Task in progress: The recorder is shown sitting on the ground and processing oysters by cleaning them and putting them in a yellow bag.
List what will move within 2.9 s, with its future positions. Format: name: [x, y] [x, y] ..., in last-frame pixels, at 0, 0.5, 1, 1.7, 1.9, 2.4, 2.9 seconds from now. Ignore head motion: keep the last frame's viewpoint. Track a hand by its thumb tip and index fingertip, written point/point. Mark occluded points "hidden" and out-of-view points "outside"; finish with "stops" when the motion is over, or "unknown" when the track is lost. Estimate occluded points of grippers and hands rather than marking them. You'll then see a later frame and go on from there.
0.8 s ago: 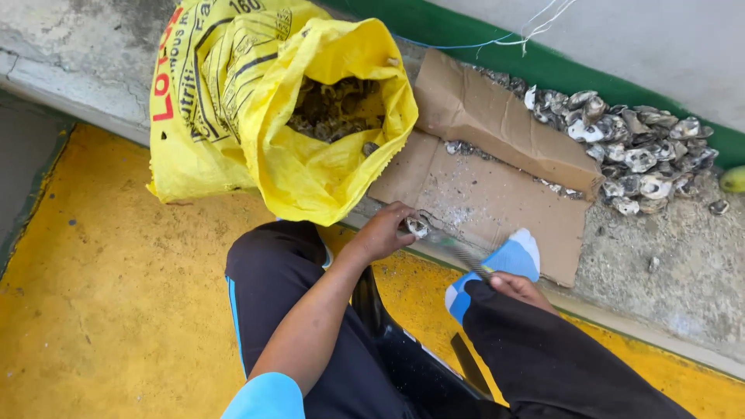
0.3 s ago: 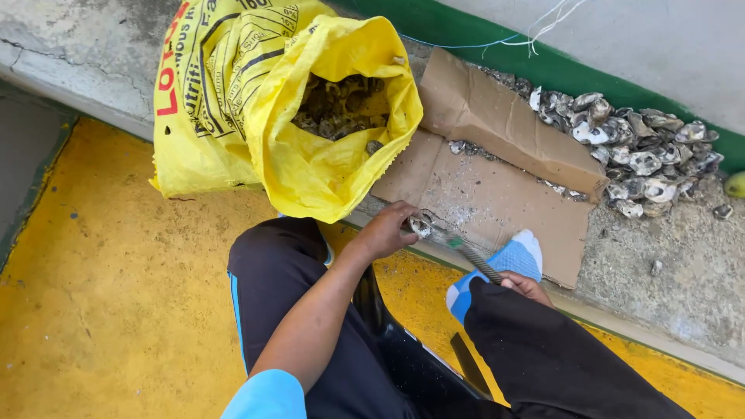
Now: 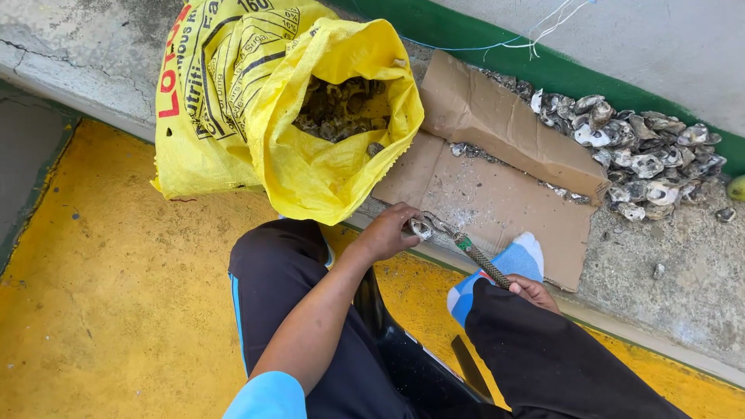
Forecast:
oyster shell: [420, 229] [421, 230] [421, 233] [420, 223] [422, 224] [415, 259] [633, 91]
hooked metal tool with green hose handle: [473, 251] [463, 258] [460, 257] [496, 247] [470, 254] [505, 233] [516, 231]
left hand: [418, 242]/[420, 219] [418, 244]/[420, 223] [418, 242]/[421, 220] [415, 209]/[416, 222] [414, 210]/[415, 218] [419, 234]/[415, 241] [501, 281]/[497, 258]
right hand: [513, 286]/[499, 286] [504, 287]/[491, 289] [494, 286]/[490, 296] [523, 279]/[508, 285] [505, 281]/[492, 290] [533, 268]/[518, 274] [536, 277]/[522, 286]

